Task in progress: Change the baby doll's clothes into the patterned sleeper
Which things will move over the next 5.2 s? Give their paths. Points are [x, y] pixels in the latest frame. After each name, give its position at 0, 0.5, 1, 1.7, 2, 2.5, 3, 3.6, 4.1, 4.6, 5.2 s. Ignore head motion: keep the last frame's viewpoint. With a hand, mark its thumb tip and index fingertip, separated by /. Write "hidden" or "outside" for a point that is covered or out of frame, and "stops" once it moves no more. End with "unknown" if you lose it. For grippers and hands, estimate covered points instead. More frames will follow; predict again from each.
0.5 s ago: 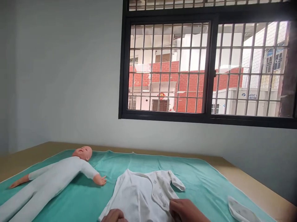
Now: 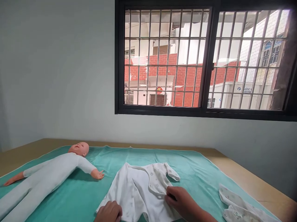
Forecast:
white baby shirt: [138, 191] [139, 193] [150, 196] [150, 198] [148, 197] [147, 197] [144, 195] [148, 210] [148, 210] [147, 208] [151, 207]
right hand: [167, 195]/[172, 201] [166, 193]/[172, 199] [184, 169]/[184, 177] [183, 174]/[186, 183] [177, 182]/[175, 177] [190, 171]/[188, 166] [160, 217]/outside [175, 176]/[180, 187] [176, 181]/[181, 190] stops

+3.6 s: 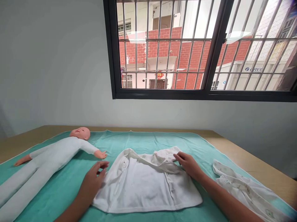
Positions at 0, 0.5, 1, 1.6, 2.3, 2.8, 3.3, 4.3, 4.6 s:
white baby shirt: [148, 182] [148, 182] [148, 181] [151, 180] [149, 179] [144, 178] [140, 177] [140, 180] [141, 181]
left hand: [107, 170]/[110, 169] [109, 171]/[106, 176] [107, 170]/[108, 168] [111, 178]/[107, 181] [128, 175]/[130, 174] [133, 198]/[139, 197] [136, 205]/[137, 210] unknown
right hand: [173, 155]/[177, 164] [173, 160]/[178, 166] [174, 159]/[178, 166] [174, 159]/[178, 166] [175, 160]/[178, 166] [173, 157]/[177, 165] [169, 165]/[171, 166] [181, 155]/[177, 153] [181, 154]/[179, 157]

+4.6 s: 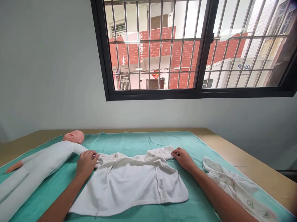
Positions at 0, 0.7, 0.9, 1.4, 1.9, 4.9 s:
white baby shirt: [133, 181] [132, 179] [135, 178] [134, 175] [133, 174] [109, 181]
baby doll: [44, 163] [44, 163] [44, 163] [44, 163] [44, 163] [139, 167]
left hand: [97, 155]/[96, 157] [91, 157]/[96, 155] [112, 160]/[117, 158] [113, 163]/[115, 156] [112, 161]/[115, 153] [97, 168]/[100, 171]
right hand: [173, 152]/[171, 155] [173, 152]/[171, 149] [162, 157]/[158, 157] [155, 167]/[150, 159] [149, 160]/[147, 152] unknown

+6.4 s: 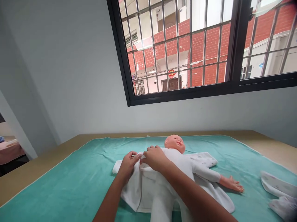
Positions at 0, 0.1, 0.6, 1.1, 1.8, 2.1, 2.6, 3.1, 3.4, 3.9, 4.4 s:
white baby shirt: [139, 185] [141, 184] [143, 182] [142, 179] [141, 178] [139, 175] [143, 182] [143, 164] [144, 163] [178, 178] [154, 175]
baby doll: [169, 182] [169, 181] [168, 182] [163, 183] [163, 180] [157, 178] [157, 180] [157, 179] [156, 179] [157, 183] [155, 178]
left hand: [141, 154]/[138, 157] [144, 152]/[142, 156] [141, 154]/[140, 157] [143, 152]/[144, 155] [143, 153]/[141, 158] [141, 152]/[140, 155] [154, 158]/[153, 162] [169, 174]/[173, 171] [168, 175]/[172, 171] [169, 177]/[175, 176] [207, 190]/[200, 176]
right hand: [144, 160]/[146, 161] [146, 158]/[146, 159] [157, 159]/[157, 157] [149, 157]/[147, 158] [167, 156]/[175, 162] [167, 158]/[166, 161] [163, 158]/[160, 161] unknown

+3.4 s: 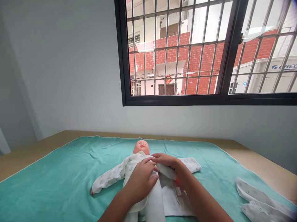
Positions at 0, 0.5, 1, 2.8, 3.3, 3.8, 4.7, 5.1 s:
white baby shirt: [134, 165] [165, 182] [143, 178] [161, 177] [156, 188] [147, 172] [143, 183] [142, 183]
left hand: [156, 178]/[161, 175] [157, 180]/[163, 180] [191, 194]/[186, 180] unknown
right hand: [151, 161]/[150, 164] [184, 170]/[182, 169] [182, 166]/[187, 171] [184, 169]/[184, 169] [160, 171]/[162, 174] [140, 191]/[132, 180] [146, 187]/[153, 193] [145, 186]/[143, 179]

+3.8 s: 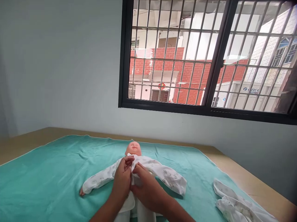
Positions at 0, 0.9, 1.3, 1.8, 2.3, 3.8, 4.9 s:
white baby shirt: [142, 170] [137, 180] [135, 180] [137, 181] [152, 182] [155, 187] [155, 187]
patterned baby pants: [239, 205] [239, 205] [239, 205] [239, 205] [239, 205] outside [137, 218]
left hand: [132, 164]/[133, 159] [134, 168]/[135, 163] [132, 168]/[133, 164] [138, 189]/[133, 185] [111, 169]/[116, 155] [121, 168]/[121, 162] [131, 160]/[131, 175]
right hand: [135, 187]/[128, 177] [140, 183]/[146, 189] [138, 183]/[137, 176] [147, 178]/[147, 174] [156, 168]/[155, 164] [239, 205]/[249, 215] outside

